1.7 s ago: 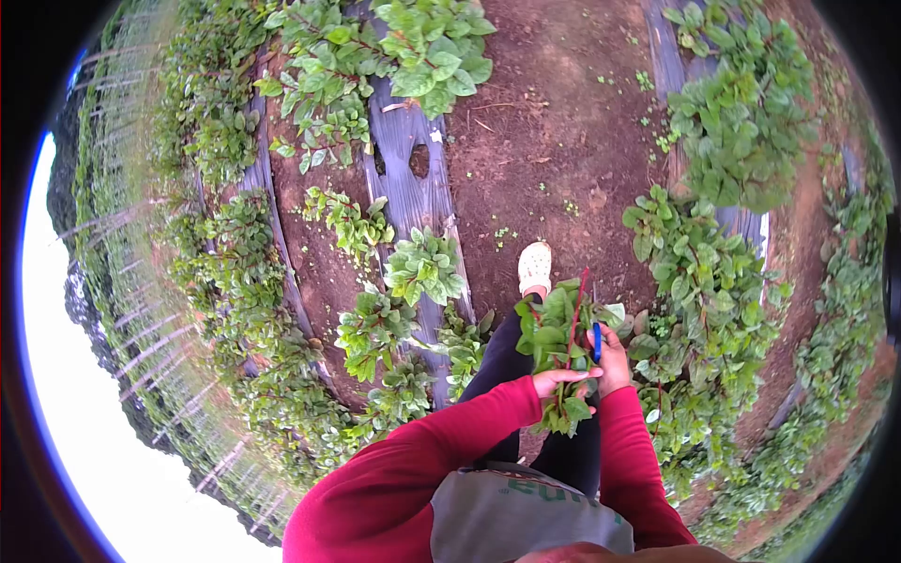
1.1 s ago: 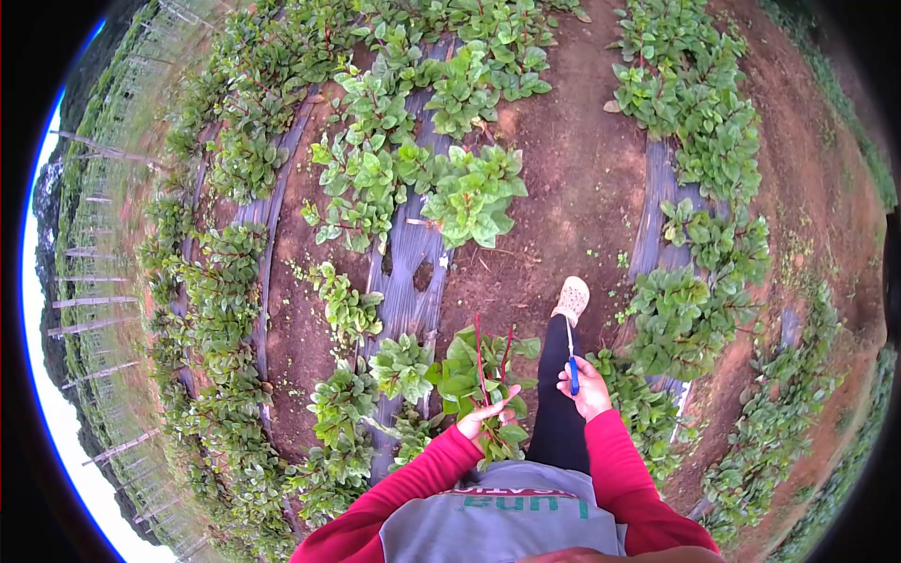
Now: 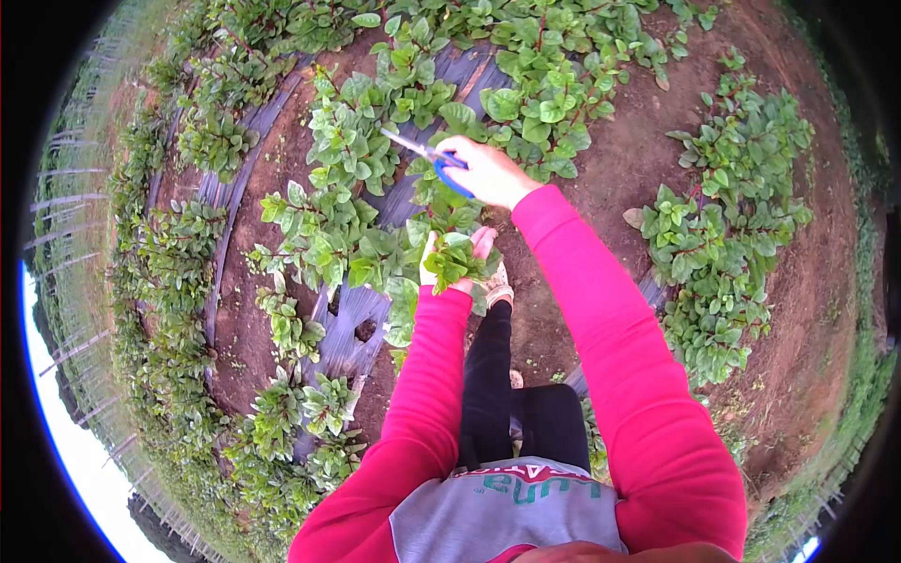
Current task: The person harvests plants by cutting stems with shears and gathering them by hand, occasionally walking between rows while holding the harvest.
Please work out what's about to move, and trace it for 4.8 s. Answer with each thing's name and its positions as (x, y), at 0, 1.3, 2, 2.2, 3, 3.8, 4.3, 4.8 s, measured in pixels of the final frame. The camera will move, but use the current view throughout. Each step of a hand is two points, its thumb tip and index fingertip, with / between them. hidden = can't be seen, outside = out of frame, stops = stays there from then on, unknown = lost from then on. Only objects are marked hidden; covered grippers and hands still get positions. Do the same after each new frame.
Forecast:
blue-handled shears: (434, 158) (571, 53) (606, 187) (591, 166) (586, 53) (538, 156) (531, 160) (621, 96)
bunch of red-stemmed spinach: (453, 246) (533, 249) (566, 221) (560, 226) (556, 213) (499, 218) (517, 196) (610, 185)
left hand: (430, 228)/(467, 221) (548, 256)/(557, 256) (582, 216)/(589, 217) (581, 223)/(583, 222) (568, 222)/(578, 220) (509, 220)/(520, 216) (527, 202)/(542, 201) (618, 190)/(630, 190)
right hand: (450, 162)/(446, 142) (582, 63)/(579, 47) (612, 188)/(602, 182) (586, 163)/(588, 171) (574, 61)/(581, 48) (542, 161)/(534, 151) (529, 156)/(526, 153) (610, 86)/(617, 94)

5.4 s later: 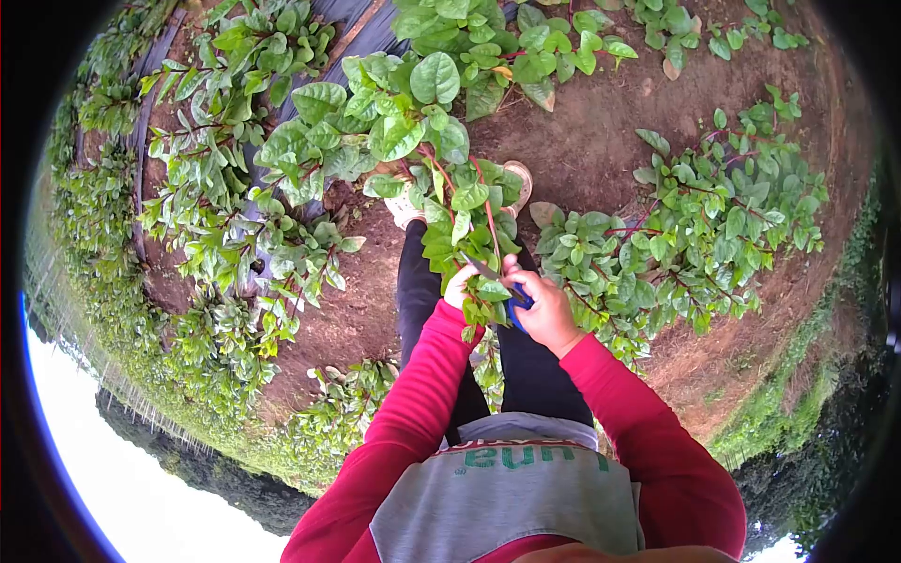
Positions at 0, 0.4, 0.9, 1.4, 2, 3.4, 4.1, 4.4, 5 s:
blue-handled shears: (504, 286) (502, 218) (459, 225) (643, 50) (529, 163) outside (701, 182) (676, 116) (583, 159)
bunch of red-stemmed spinach: (470, 242) (409, 301) (401, 322) (468, 265) (480, 188) (596, 147) (641, 152) (589, 199) (539, 248)
left hand: (476, 256)/(500, 253) (428, 338)/(439, 327) (416, 365)/(431, 344) (475, 266)/(511, 263) (482, 168)/(503, 167) (616, 171)/(625, 172) (662, 186)/(671, 187) (618, 240)/(626, 242) (536, 298)/(567, 295)
right hand: (521, 291)/(516, 274) (497, 232)/(496, 209) (457, 221)/(463, 224) (626, 41)/(642, 36) (529, 174)/(531, 147) outside (707, 194)/(699, 165) (681, 110)/(665, 115) (581, 160)/(575, 157)

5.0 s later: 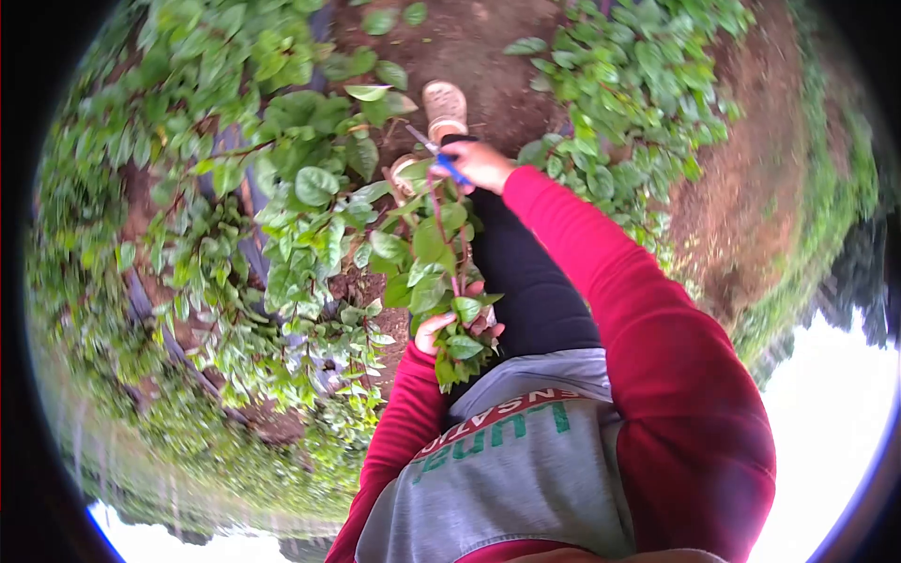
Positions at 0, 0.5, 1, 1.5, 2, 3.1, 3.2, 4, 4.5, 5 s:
blue-handled shears: (441, 158) (596, 209) (635, 232) (583, 140) (569, 204) (549, 196) (552, 195) (587, 148) (580, 164) (600, 135)
bunch of red-stemmed spinach: (434, 274) (467, 272) (522, 239) (544, 104) (547, 150) (537, 135) (543, 133) (619, 34) (606, 58) (598, 53)
left hand: (452, 311)/(483, 286) (468, 298)/(486, 290) (526, 243)/(535, 235) (556, 103)/(554, 119) (549, 167)/(543, 180) (541, 157)/(533, 170) (546, 154)/(538, 167) (619, 29)/(617, 46) (609, 60)/(594, 76) (603, 61)/(587, 74)
right hand: (436, 164)/(437, 158) (593, 221)/(605, 211) (630, 237)/(640, 231) (577, 151)/(590, 146) (571, 198)/(571, 186) (551, 184)/(545, 193) (553, 182)/(548, 184) (592, 136)/(583, 146) (582, 155)/(577, 161) (604, 128)/(596, 131)

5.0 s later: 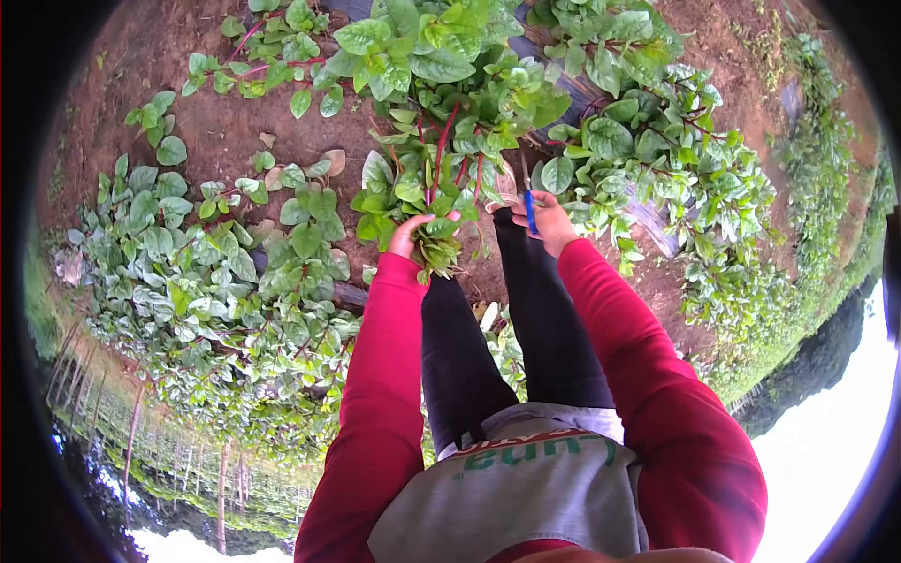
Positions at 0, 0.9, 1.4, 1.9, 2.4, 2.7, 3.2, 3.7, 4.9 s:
blue-handled shears: (528, 197) (509, 183) (491, 184) (391, 160) (202, 92) (203, 134) (336, 197) (411, 126) (308, 248)
bunch of red-stemmed spinach: (420, 190) (405, 201) (392, 218) (287, 319) (270, 280) (277, 256) (301, 208) (306, 218) (312, 225)
left hand: (428, 208)/(446, 204) (425, 223)/(429, 224) (406, 255)/(420, 259) (293, 367)/(323, 343) (279, 312)/(287, 293) (278, 278)/(294, 258) (304, 226)/(333, 215) (310, 241)/(333, 231) (314, 252)/(332, 235)
right hand: (519, 194)/(524, 190) (506, 174)/(502, 176) (487, 179)/(486, 175) (383, 168)/(395, 149) (209, 85)/(202, 72) (215, 133)/(201, 119) (330, 214)/(334, 188) (391, 121)/(407, 129) (322, 251)/(308, 227)

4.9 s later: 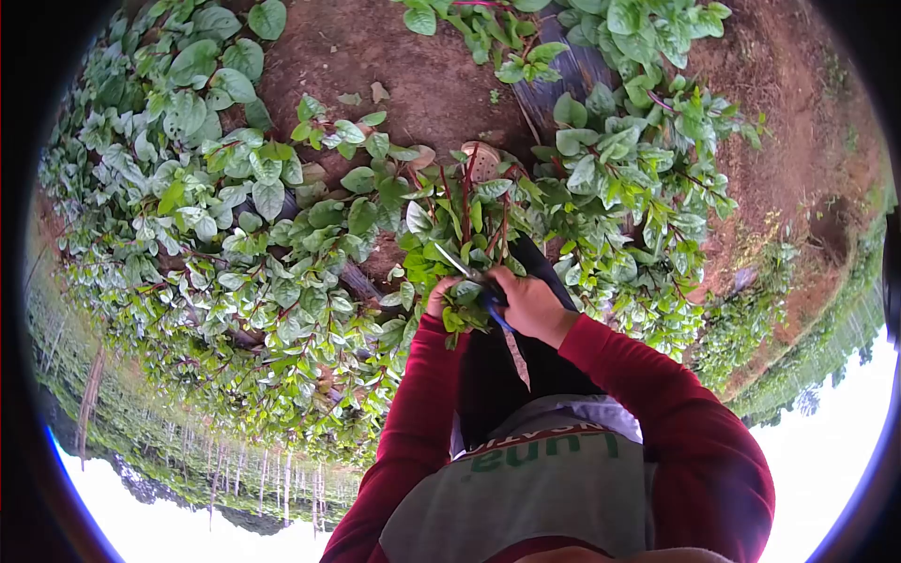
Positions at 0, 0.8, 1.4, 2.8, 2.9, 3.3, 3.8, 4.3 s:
blue-handled shears: (481, 286) (509, 231) (555, 406) hidden hidden hidden (548, 460) hidden
bunch of red-stemmed spinach: (459, 251) (407, 253) (302, 228) (644, 274) (642, 293) (642, 338) (656, 349) (637, 380)
left hand: (452, 275)/(476, 271) (437, 303)/(460, 296) (340, 367)/(347, 361) (621, 393)/(617, 391) (627, 400)/(622, 400) (621, 431)/(619, 428) (610, 427)/(609, 422) (626, 443)/(627, 439)
right hand: (496, 296)/(494, 271) (507, 226)/(507, 224) (557, 404)/(552, 400) (510, 457)/(508, 454) (514, 462)/(513, 458) (510, 440)/(507, 436) (550, 462)/(546, 459) (550, 444)/(548, 439)

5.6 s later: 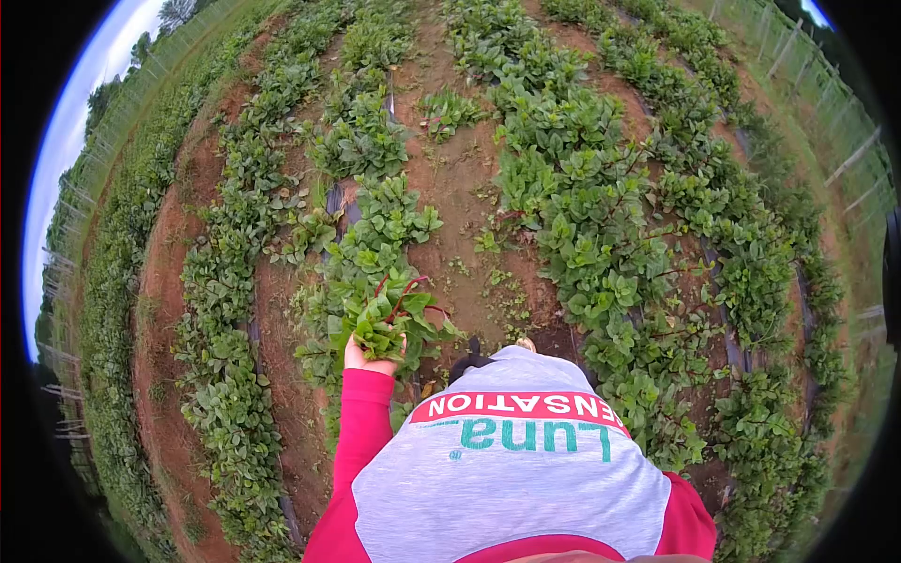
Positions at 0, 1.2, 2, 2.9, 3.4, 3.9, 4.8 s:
blue-handled shears: hidden hidden (596, 221) (555, 206) (714, 144) (675, 122) (652, 56)
bunch of red-stemmed spinach: (386, 318) (451, 112) stops
left hand: (358, 323)/(372, 313) (518, 90)/(510, 104) (434, 133)/(432, 141) (431, 96)/(431, 101) (516, 97)/(515, 102) (600, 76)/(592, 77) (571, 41)/(567, 44)
right hand: (603, 432)/(605, 435) (460, 320)/(465, 328) (599, 219)/(605, 235) (563, 204)/(556, 204) (710, 139)/(719, 150) (676, 119)/(676, 124) (653, 52)/(651, 58)

